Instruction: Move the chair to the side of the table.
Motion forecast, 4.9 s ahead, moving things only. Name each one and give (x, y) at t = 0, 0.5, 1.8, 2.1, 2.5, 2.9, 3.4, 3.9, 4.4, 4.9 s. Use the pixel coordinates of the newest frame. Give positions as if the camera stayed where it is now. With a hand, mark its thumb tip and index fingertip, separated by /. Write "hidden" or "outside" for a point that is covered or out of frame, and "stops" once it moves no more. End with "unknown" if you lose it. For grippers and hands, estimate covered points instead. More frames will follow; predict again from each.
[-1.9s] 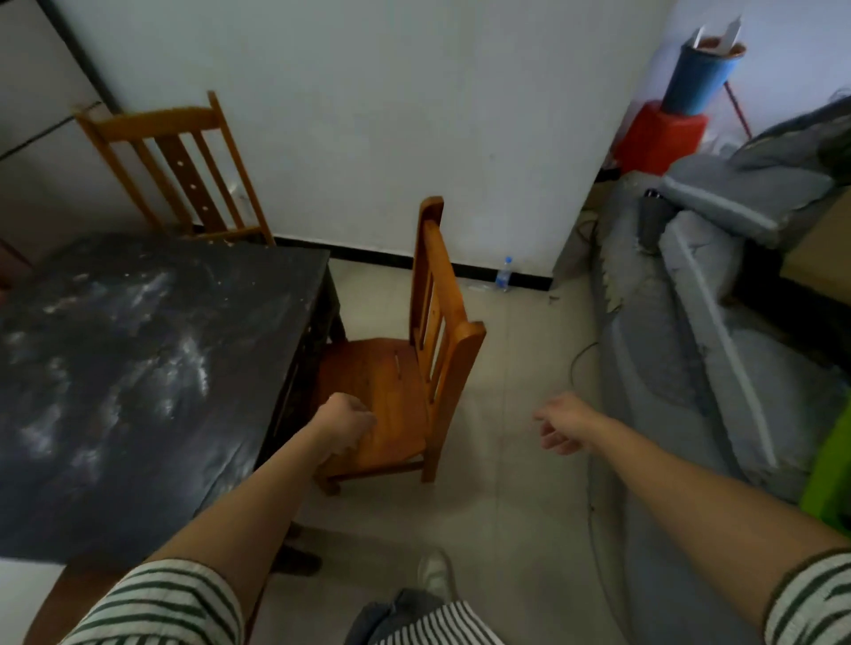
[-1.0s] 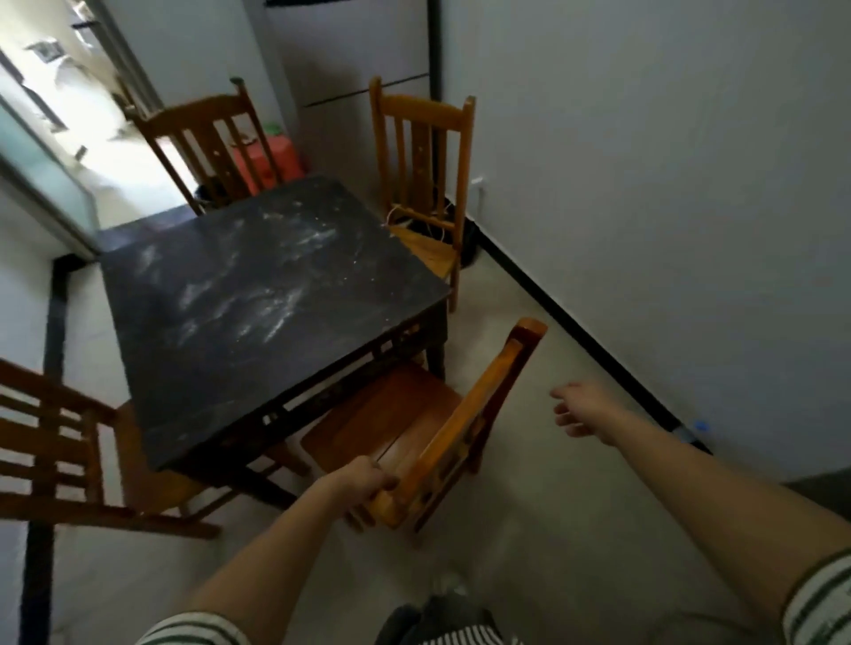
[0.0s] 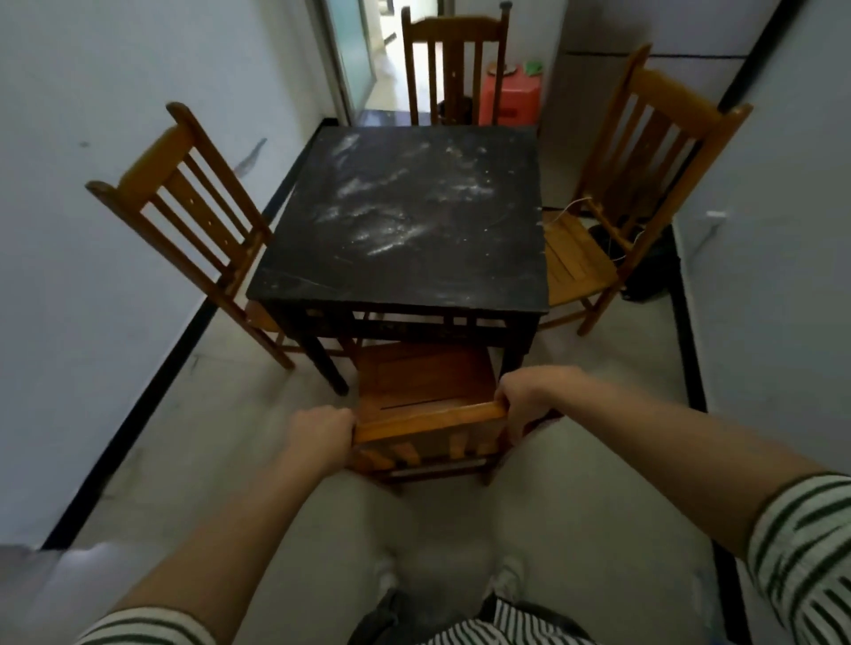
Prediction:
reddish-brown wooden chair: (427, 419) (431, 461) (422, 423) (719, 57) stops
wooden chair with slatted seat: (612, 213) (612, 213) (612, 213) (612, 213) (612, 213) (612, 213) (612, 213) (612, 207) (595, 226) (580, 232)
left hand: (361, 445)/(352, 443) (337, 478)/(335, 483) (340, 411)/(354, 393) (471, 325)/(475, 320) (596, 261)/(594, 262) (603, 177)/(602, 180) (655, 121)/(653, 127) (674, 98)/(673, 103) (708, 92)/(671, 114) (708, 120)/(670, 122)
right hand: (512, 445)/(509, 427) (513, 478)/(517, 477) (513, 386)/(515, 393) (624, 375)/(629, 385) (740, 284)/(742, 295) (748, 180)/(748, 186) (752, 76)/(750, 81) (662, 33)/(655, 40) (635, 79)/(640, 74) (647, 91)/(653, 78)

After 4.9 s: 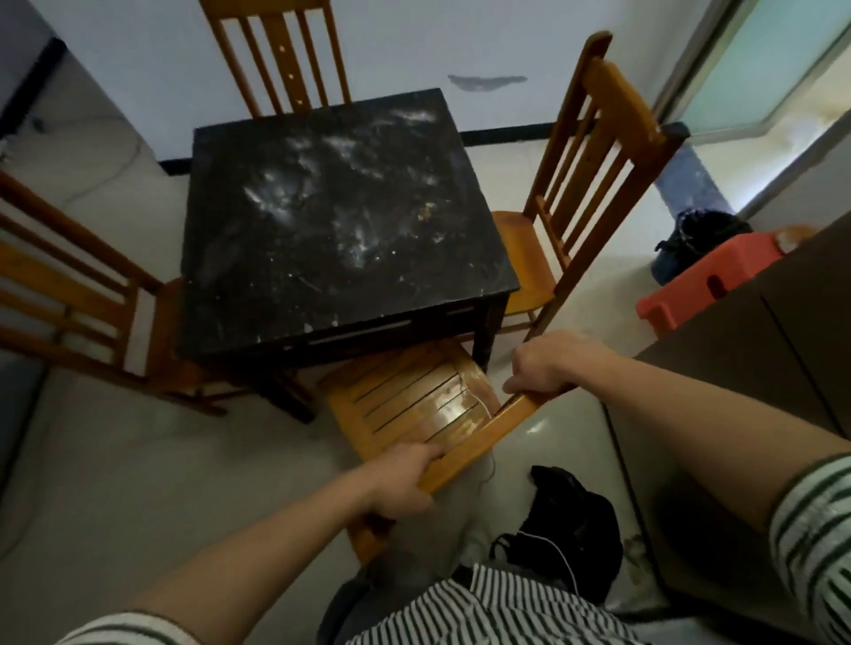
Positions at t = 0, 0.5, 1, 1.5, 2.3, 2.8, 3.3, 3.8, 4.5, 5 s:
wooden chair with slatted seat: (432, 419) (401, 423) (395, 430) (397, 427) (397, 443) (397, 443) hidden hidden hidden hidden
left hand: (434, 502)/(450, 443) (369, 499)/(373, 477) (332, 498)/(355, 480) (328, 502)/(350, 492) (162, 398)/(176, 386) outside outside outside outside outside
right hand: (502, 385)/(530, 388) (426, 425)/(462, 423) (403, 458)/(441, 462) (471, 465)/(458, 461) (301, 384)/(310, 368) (50, 381)/(70, 371) outside outside outside (17, 67)/(37, 69)

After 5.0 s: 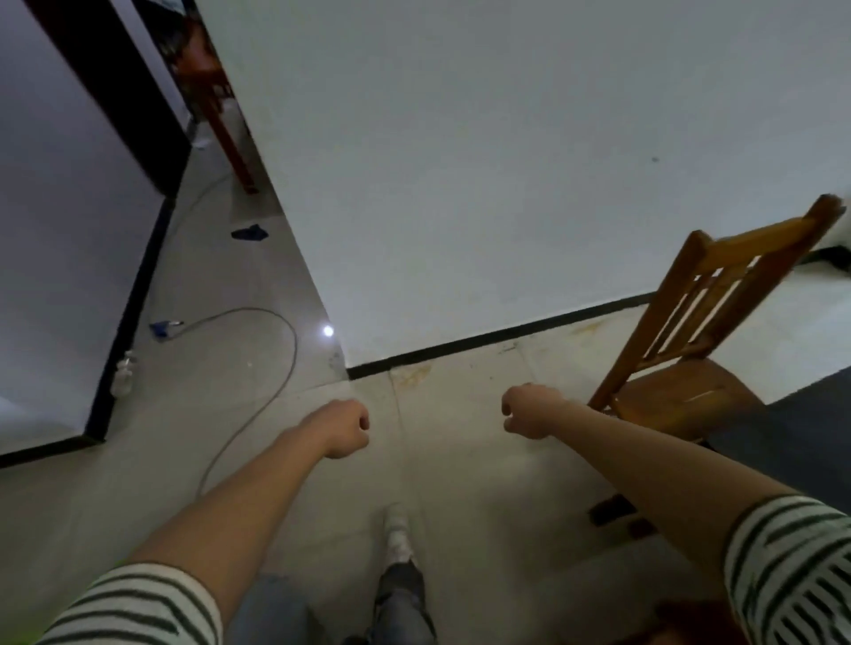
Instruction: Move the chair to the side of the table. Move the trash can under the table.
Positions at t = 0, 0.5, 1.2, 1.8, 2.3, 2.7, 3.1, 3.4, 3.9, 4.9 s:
left hand: (365, 436)/(367, 426) (436, 254)/(439, 253) (596, 170)/(599, 175) (760, 154)/(761, 162) outside outside outside outside outside outside
right hand: (505, 422)/(509, 410) (541, 285)/(548, 288) (679, 183)/(686, 191) outside outside outside outside outside outside outside

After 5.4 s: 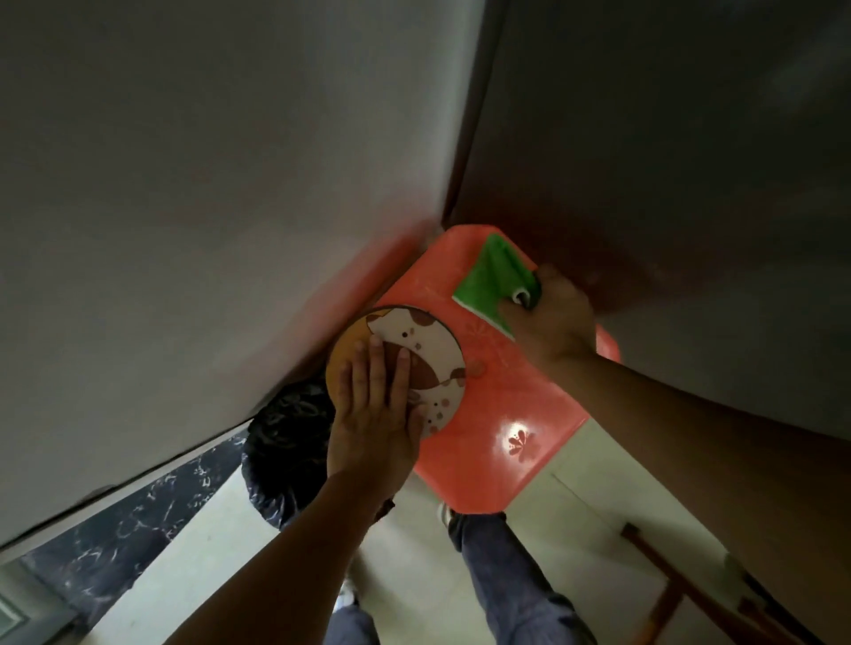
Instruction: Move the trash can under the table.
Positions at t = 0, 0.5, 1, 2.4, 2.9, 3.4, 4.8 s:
trash can with black liner: (290, 452) (290, 452) (290, 452) outside outside outside outside
green cloth: (496, 282) (474, 523) (376, 575) outside outside outside outside
left hand: (418, 404)/(395, 354) (288, 515)/(295, 468) (260, 542)/(260, 547) outside outside outside outside
right hand: (504, 298)/(524, 290) (496, 546)/(502, 526) (378, 572)/(384, 586) outside outside outside outside

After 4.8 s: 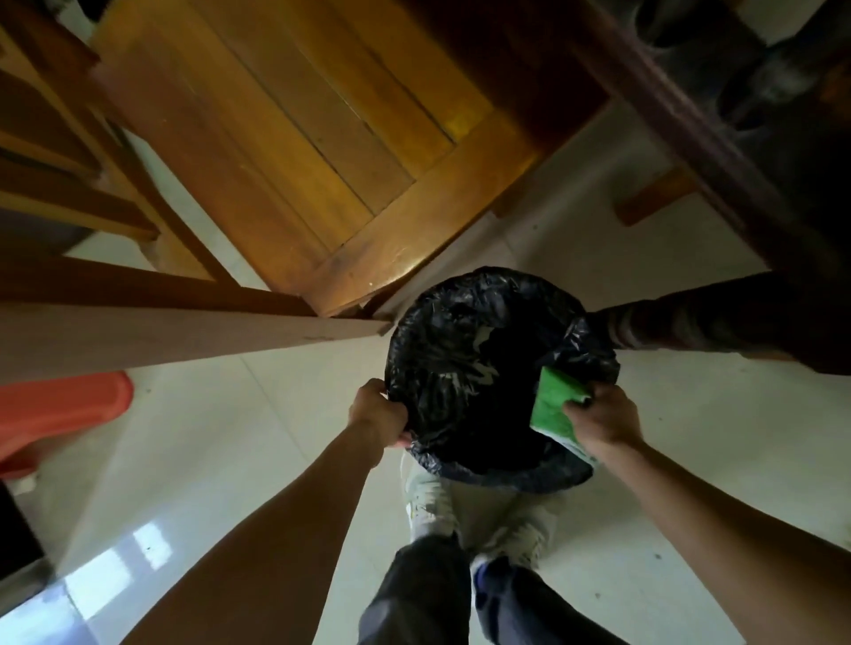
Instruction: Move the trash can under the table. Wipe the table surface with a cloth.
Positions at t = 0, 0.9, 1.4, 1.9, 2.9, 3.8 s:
trash can with black liner: (495, 376) (570, 417) stops

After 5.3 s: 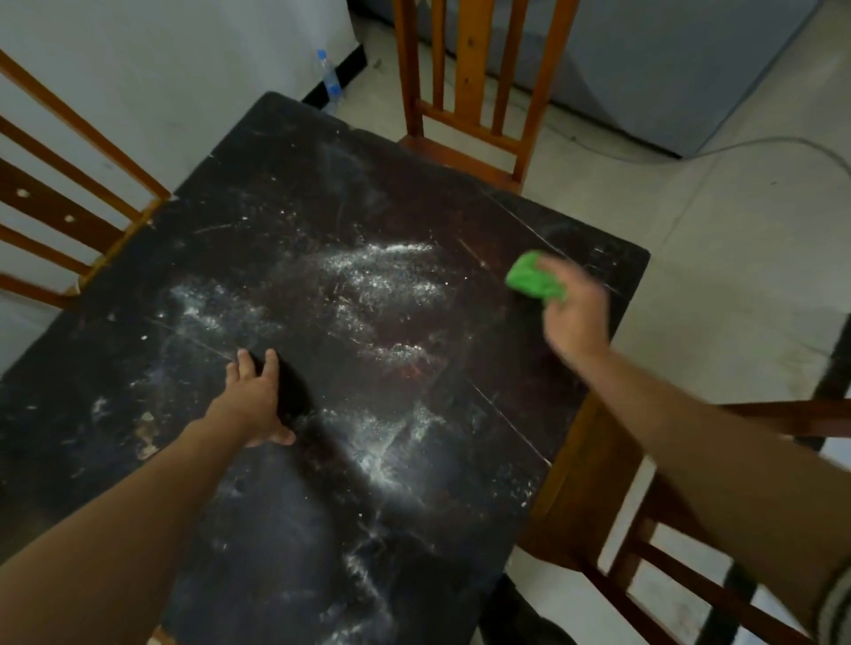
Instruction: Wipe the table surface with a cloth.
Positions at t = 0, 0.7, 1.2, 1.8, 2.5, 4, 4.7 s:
green cloth: (535, 277) (519, 237) (398, 338) (366, 384) (351, 363) (319, 292) (320, 221)
left hand: (294, 439)/(266, 345) (293, 438)/(265, 344) (294, 433)/(265, 342) (293, 433)/(262, 342) (292, 435)/(262, 344) (276, 383)/(241, 310) (274, 380)/(240, 307)
right hand: (556, 304)/(541, 266) (539, 257)/(525, 230) (437, 357)/(398, 323) (403, 398)/(360, 366) (383, 368)/(343, 345) (350, 294)/(317, 274) (333, 224)/(318, 209)

